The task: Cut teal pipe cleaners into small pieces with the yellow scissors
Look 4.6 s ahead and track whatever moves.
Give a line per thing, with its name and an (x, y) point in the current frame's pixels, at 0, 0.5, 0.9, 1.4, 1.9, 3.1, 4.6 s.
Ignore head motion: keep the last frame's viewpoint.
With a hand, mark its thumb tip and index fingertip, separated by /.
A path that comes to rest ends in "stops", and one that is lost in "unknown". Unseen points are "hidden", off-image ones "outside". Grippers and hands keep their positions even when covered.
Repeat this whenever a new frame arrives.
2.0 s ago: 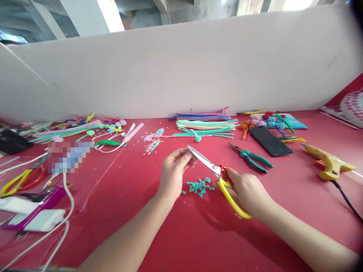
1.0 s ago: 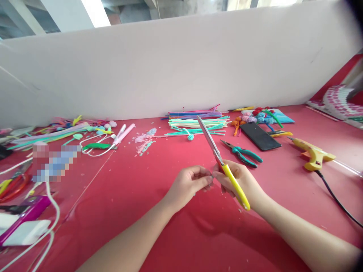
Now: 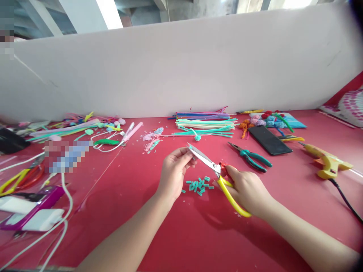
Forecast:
yellow-handled scissors: (218, 170) (217, 170) (217, 171) (225, 164) (236, 157) (235, 154) (232, 156)
small teal pipe cleaner piece: (190, 149) (189, 148) (190, 149) (204, 158) (227, 168) (231, 165) (230, 172)
left hand: (191, 155)/(193, 153) (191, 155)/(192, 153) (191, 155)/(192, 153) (205, 162)/(207, 164) (218, 175)/(217, 178) (209, 169)/(206, 178) (208, 172)/(208, 171)
right hand: (221, 182)/(227, 179) (220, 183)/(228, 181) (220, 183)/(228, 183) (222, 172)/(224, 176) (230, 171)/(232, 175) (235, 164)/(237, 168) (230, 167)/(230, 167)

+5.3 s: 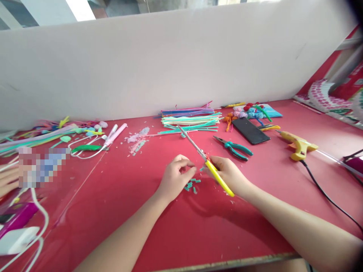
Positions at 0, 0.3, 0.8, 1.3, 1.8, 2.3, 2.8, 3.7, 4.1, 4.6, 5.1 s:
small teal pipe cleaner piece: (202, 169) (197, 165) (187, 158) (177, 150) (172, 149) (171, 149) (170, 149) (203, 172) (195, 165) (174, 150) (171, 149)
left hand: (195, 170)/(197, 171) (199, 175)/(201, 175) (200, 176)/(200, 176) (178, 155)/(178, 152) (172, 154)/(172, 150) (171, 154)/(172, 150) (170, 153)/(171, 150) (202, 175)/(205, 176) (196, 169)/(197, 170) (175, 155)/(176, 152) (171, 154)/(172, 150)

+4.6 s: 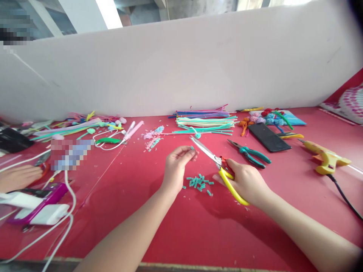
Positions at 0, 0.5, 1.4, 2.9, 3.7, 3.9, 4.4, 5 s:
yellow-handled scissors: (219, 164) (216, 165) (217, 165) (219, 164) (216, 165) (216, 165) (216, 166) (230, 157)
small teal pipe cleaner piece: (192, 149) (189, 147) (188, 146) (195, 150) (188, 147) (188, 146) (188, 146) (217, 169)
left hand: (193, 153)/(194, 151) (190, 152)/(190, 148) (189, 152)/(190, 148) (196, 154)/(196, 153) (189, 152)/(191, 149) (189, 151)/(191, 149) (189, 151)/(190, 148) (217, 171)/(219, 176)
right hand: (220, 175)/(229, 175) (220, 176)/(228, 174) (220, 176)/(230, 175) (220, 175)/(228, 175) (218, 176)/(227, 175) (218, 177)/(228, 176) (218, 177)/(228, 176) (222, 169)/(219, 170)

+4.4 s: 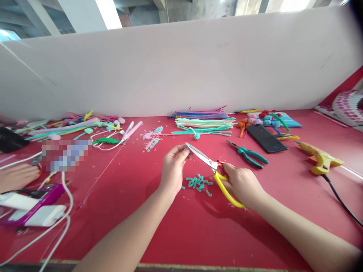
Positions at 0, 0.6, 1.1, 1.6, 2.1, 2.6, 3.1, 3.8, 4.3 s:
yellow-handled scissors: (214, 166) (228, 157) (222, 164) (215, 165) (215, 165) (215, 165) (229, 159) (226, 161) (221, 162)
small teal pipe cleaner piece: (188, 147) (215, 169) (212, 168) (189, 147) (187, 147) (187, 147) (211, 166) (215, 174) (207, 163)
left hand: (188, 151)/(189, 148) (216, 171)/(218, 176) (215, 172)/(216, 173) (190, 152)/(191, 149) (188, 152)/(190, 149) (189, 151)/(190, 148) (214, 168)/(216, 170) (218, 175)/(217, 176) (211, 166)/(208, 168)
right hand: (217, 177)/(227, 176) (220, 169)/(218, 170) (219, 173)/(226, 177) (218, 177)/(225, 174) (218, 176)/(226, 174) (219, 176)/(228, 175) (222, 169)/(219, 168) (221, 171)/(222, 175) (222, 172)/(228, 176)

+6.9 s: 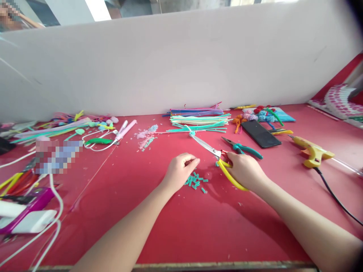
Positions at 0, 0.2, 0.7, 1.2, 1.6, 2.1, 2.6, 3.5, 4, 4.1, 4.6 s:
yellow-handled scissors: (218, 155) (218, 155) (213, 157) (215, 164) (215, 164) (217, 165) (211, 162) stops
small teal pipe cleaner piece: hidden hidden hidden (209, 173) (210, 176) (198, 161) (185, 147) (183, 144) stops
left hand: (199, 161)/(200, 167) (199, 166)/(200, 169) (205, 179)/(206, 184) (207, 174)/(208, 176) (206, 174)/(204, 179) (211, 175)/(209, 176) (186, 153)/(186, 148) (183, 150)/(184, 147) stops
right hand: (225, 164)/(230, 165) (224, 164)/(229, 164) (220, 168)/(222, 167) (215, 175)/(216, 178) (216, 176)/(220, 177) (214, 173)/(221, 175) (213, 172)/(221, 171) (213, 174)/(222, 171) (213, 174)/(223, 173) stops

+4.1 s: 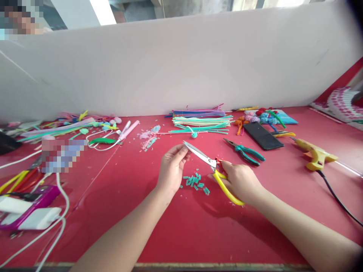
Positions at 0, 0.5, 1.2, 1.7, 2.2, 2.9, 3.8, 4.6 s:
yellow-handled scissors: (213, 164) (213, 164) (226, 159) (217, 163) (213, 164) (213, 164) (219, 163) (223, 160)
small teal pipe cleaner piece: (186, 144) (186, 145) (215, 169) (194, 151) (186, 146) (185, 145) (198, 153) (215, 170)
left hand: (187, 150)/(188, 147) (187, 151)/(188, 148) (215, 172)/(216, 175) (196, 156)/(195, 153) (187, 152)/(187, 148) (186, 151)/(186, 147) (198, 157)/(200, 156) (216, 174)/(216, 177)

